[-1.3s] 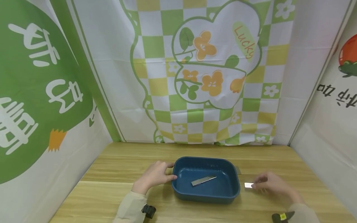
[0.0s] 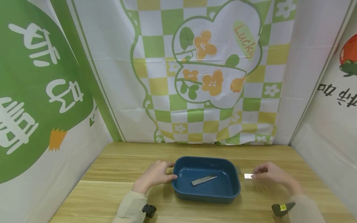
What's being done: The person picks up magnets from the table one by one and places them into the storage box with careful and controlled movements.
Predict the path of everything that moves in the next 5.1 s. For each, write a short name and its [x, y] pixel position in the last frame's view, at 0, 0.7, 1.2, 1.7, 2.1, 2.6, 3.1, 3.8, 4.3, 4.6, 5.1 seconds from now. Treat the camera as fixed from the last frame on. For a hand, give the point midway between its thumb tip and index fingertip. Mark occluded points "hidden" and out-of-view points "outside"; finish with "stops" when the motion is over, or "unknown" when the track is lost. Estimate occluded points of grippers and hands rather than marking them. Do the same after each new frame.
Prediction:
small silver rectangular magnet: [249, 176] [247, 173] [244, 170] [239, 167] [235, 166] [231, 166] [224, 166] [218, 166] [214, 168] [212, 169] [210, 173]
right hand: [246, 174] [244, 171] [241, 168] [236, 165] [233, 164] [228, 164] [221, 164] [216, 164] [213, 165] [210, 166] [208, 169]

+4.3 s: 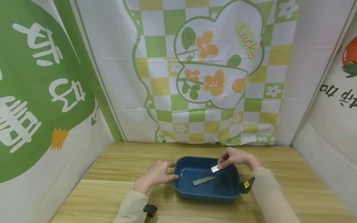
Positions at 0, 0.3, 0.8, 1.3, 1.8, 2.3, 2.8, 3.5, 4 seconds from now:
small silver rectangular magnet: [215, 168] [213, 169] [212, 173] [212, 178] [202, 178] stops
right hand: [214, 165] [211, 166] [209, 169] [209, 172] [212, 164] [214, 160] [218, 157] [226, 156] [230, 157]

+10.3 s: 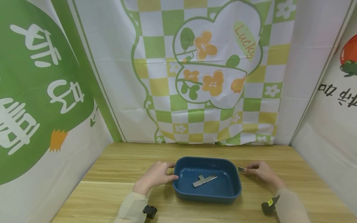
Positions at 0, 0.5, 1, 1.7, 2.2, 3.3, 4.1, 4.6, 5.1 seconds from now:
small silver rectangular magnet: [243, 170] [244, 170] [245, 168] [243, 166] [240, 164] [233, 163] [227, 162] [223, 163] [219, 164]
right hand: [238, 169] [240, 169] [240, 167] [238, 165] [236, 162] [229, 161] [224, 161] [220, 161] [216, 161]

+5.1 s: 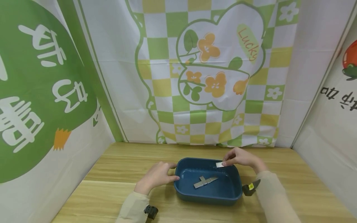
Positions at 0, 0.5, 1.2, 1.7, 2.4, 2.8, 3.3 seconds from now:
small silver rectangular magnet: [220, 165] [218, 166] [215, 169] [212, 171] [214, 178] [208, 181] [208, 181]
right hand: [217, 163] [215, 164] [213, 167] [210, 169] [209, 172] [214, 162] [219, 159]

